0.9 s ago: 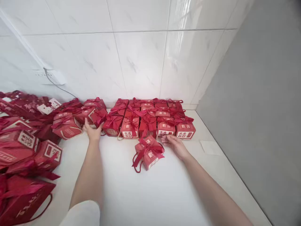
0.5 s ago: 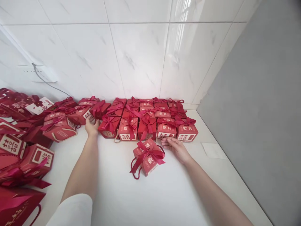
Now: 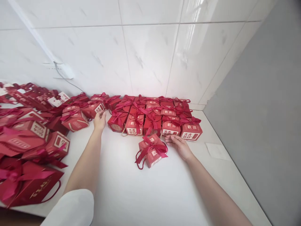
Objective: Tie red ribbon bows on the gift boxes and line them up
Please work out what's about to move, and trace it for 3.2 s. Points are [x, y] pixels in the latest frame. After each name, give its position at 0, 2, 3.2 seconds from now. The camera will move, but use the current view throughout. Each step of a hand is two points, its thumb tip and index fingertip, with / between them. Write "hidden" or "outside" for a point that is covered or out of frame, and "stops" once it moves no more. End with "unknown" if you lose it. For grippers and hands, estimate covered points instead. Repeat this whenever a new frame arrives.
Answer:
large red gift box with cord handle: [55, 146] hidden [50, 150]
large red gift box with white end label: [26, 137] [36, 134] [14, 127]

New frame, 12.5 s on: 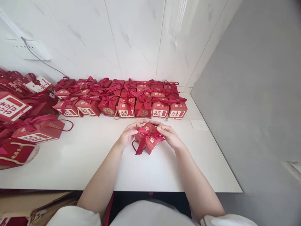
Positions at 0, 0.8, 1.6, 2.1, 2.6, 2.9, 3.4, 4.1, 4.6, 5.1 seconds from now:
left hand: [139, 130]/[140, 134] [150, 132]/[146, 126] [150, 135]/[148, 134] [150, 135]/[148, 134] [151, 136]/[140, 137] [149, 132]/[138, 135] [148, 132]/[140, 135] [148, 131]/[140, 135] [149, 136]/[142, 138] [148, 137]/[141, 139]
right hand: [157, 127]/[154, 133] [164, 124]/[163, 121] [162, 142]/[163, 147] [171, 148]/[172, 153] [144, 168]/[137, 162] [139, 158]/[134, 152] [140, 156]/[134, 159] [133, 173]/[128, 176] [154, 122]/[153, 129] [150, 131]/[152, 135]

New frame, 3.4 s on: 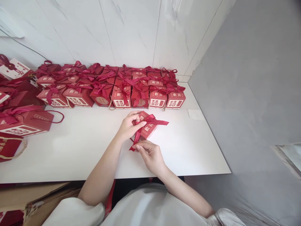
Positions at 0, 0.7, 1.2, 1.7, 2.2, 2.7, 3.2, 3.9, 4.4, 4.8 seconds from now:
left hand: [145, 123]/[136, 125] [145, 121]/[136, 125] [146, 126]/[139, 129] [145, 127]/[138, 129] [146, 128]/[143, 125] [145, 130]/[143, 123] [136, 127]/[133, 130] [123, 116]/[126, 123] [142, 130]/[141, 135] [136, 122]/[131, 131]
right hand: [137, 146]/[132, 149] [131, 163]/[125, 166] [151, 112]/[150, 118] [147, 121]/[149, 125] [152, 121]/[151, 124] [149, 128]/[152, 128] [153, 127]/[156, 129] [171, 125]/[169, 126] [153, 124]/[155, 126] [157, 124]/[161, 130]

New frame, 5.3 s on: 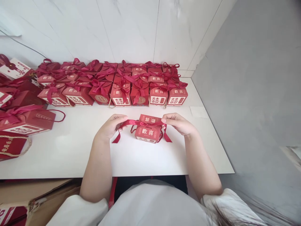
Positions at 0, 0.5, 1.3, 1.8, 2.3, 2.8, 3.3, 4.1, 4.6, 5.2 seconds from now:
small red gift box with ribbon and cord handle: [149, 129] [149, 130] [149, 137] [148, 135] [151, 134] [149, 133] stops
left hand: [130, 118]/[127, 127] [139, 131]/[135, 135] [137, 134]/[138, 138] [144, 127]/[142, 132] [147, 125]/[148, 128] [146, 125]/[146, 127] [146, 124]/[147, 127] [146, 124]/[148, 124] [147, 125]/[149, 124] [148, 124]/[149, 121]
right hand: [161, 121]/[164, 127] [159, 127]/[157, 132] [157, 129]/[155, 135] [158, 129]/[157, 134] [157, 128]/[154, 132] [155, 123]/[154, 129] [158, 126]/[154, 126] [153, 128]/[153, 131] [157, 128]/[156, 130] [155, 120]/[153, 118]

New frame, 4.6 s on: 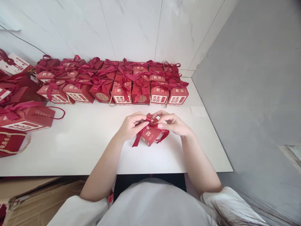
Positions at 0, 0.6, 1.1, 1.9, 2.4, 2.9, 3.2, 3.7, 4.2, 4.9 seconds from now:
left hand: [148, 123]/[150, 122] [149, 122]/[151, 119] [148, 123]/[150, 119] [148, 124]/[151, 120] [143, 121]/[143, 130] [145, 129]/[147, 131] [149, 122]/[150, 122] [145, 120]/[147, 121] [146, 119]/[147, 120] [150, 123]/[152, 119]
right hand: [158, 126]/[157, 127] [156, 117]/[154, 116] [163, 124]/[162, 133] [158, 125]/[157, 126] [159, 121]/[160, 127] [159, 117]/[157, 122] [158, 118]/[156, 120] [158, 116]/[155, 117] [157, 119]/[155, 121] [156, 120]/[154, 118]

